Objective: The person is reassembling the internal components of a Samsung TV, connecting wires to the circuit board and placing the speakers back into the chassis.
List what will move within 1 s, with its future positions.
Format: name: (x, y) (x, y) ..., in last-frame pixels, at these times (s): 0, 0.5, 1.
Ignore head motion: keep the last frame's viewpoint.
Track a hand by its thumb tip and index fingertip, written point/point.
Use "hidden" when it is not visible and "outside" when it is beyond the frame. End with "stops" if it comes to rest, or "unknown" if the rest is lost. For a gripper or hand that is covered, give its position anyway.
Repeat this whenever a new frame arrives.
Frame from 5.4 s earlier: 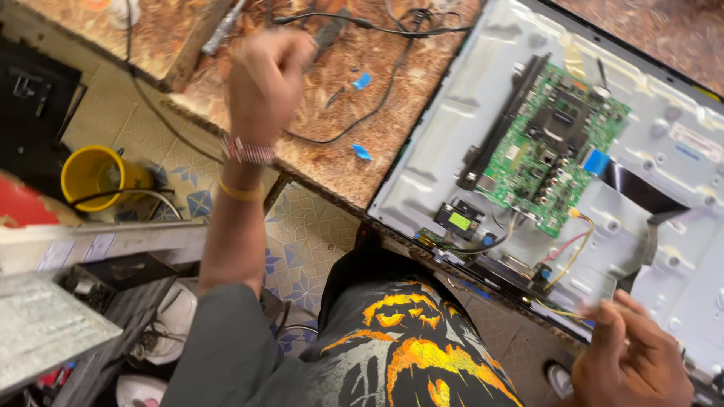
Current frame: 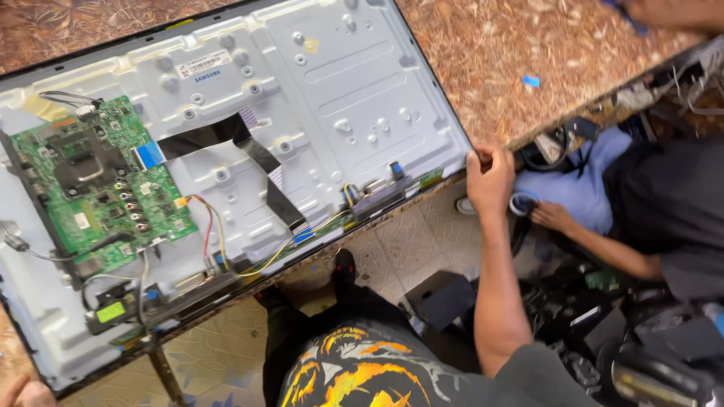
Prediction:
left hand: (37, 383)/(41, 366) (41, 358)/(68, 393) (44, 360)/(60, 385)

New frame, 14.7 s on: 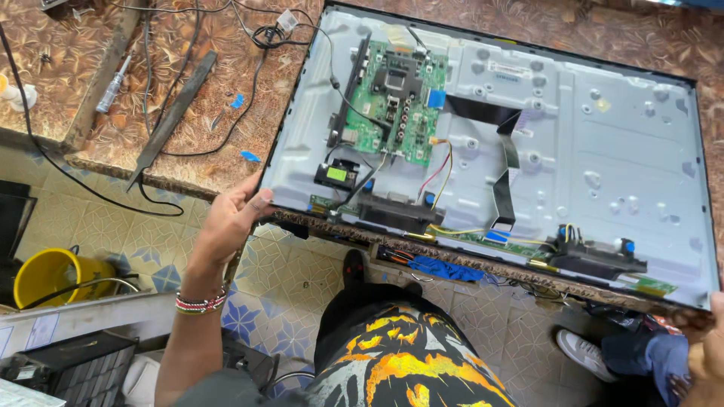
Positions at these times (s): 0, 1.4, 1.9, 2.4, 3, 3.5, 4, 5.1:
Samsung TV with open back: (496, 153) (486, 160) (486, 161) (467, 134) stops
black power cable with barrel plug: (335, 83) (335, 83) (335, 83) (335, 83) (326, 98) (324, 86) (320, 80) (322, 17)
left hand: (271, 198)/(278, 176) (280, 202)/(270, 186) (281, 191)/(267, 182) (355, 181)/(352, 142) (356, 176)/(351, 141) (367, 178)/(352, 136) stops

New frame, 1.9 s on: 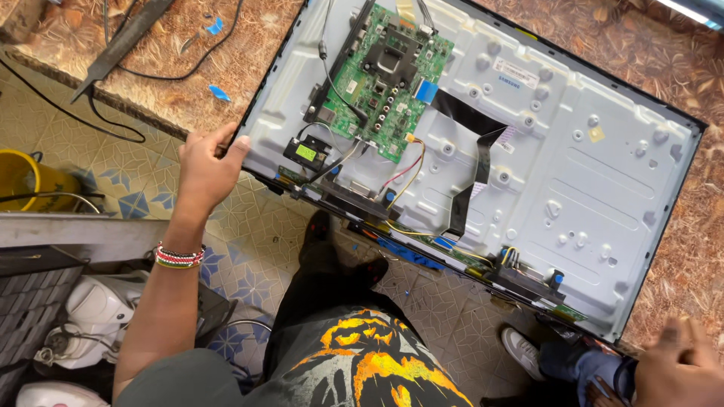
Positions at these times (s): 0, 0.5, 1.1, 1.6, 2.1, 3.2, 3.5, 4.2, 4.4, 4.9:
Samsung TV with open back: (473, 158) (458, 124) stops
black power cable with barrel plug: (322, 51) (322, 51) (317, 51) (315, 37) (311, 29) outside outside outside stops
left hand: (246, 146)/(235, 133) (327, 152)/(331, 108) (330, 146)/(333, 106) (341, 151)/(335, 101) (343, 148)/(336, 100) (341, 148)/(331, 104) (284, 121)/(298, 100) (187, 88)/(198, 83) (184, 77)/(201, 82) (240, 75)/(244, 74)
right hand: (671, 322)/(674, 332) (364, 132)/(375, 116) (358, 137)/(377, 137) (353, 124)/(380, 139) (357, 127)/(377, 139) (336, 10)/(383, 44) unknown

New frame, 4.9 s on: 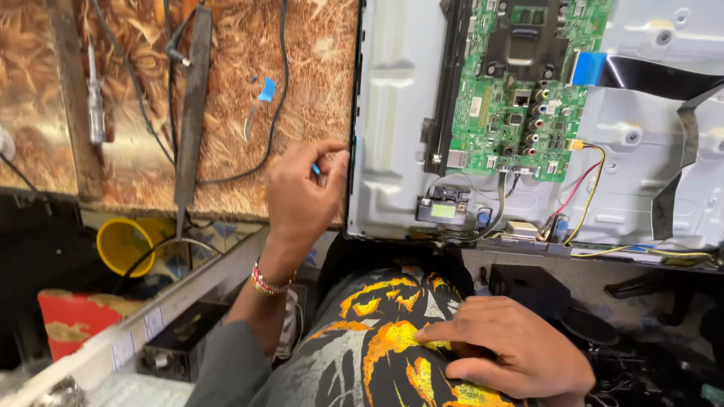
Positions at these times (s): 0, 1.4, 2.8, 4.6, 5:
left hand: (345, 164)/(344, 156) (352, 191)/(352, 166) (353, 23)/outside outside (307, 15)/outside
right hand: (453, 372)/(418, 344) (524, 371)/(487, 342) (492, 355)/(465, 331) (351, 302)/(346, 287) (360, 294)/(349, 279)

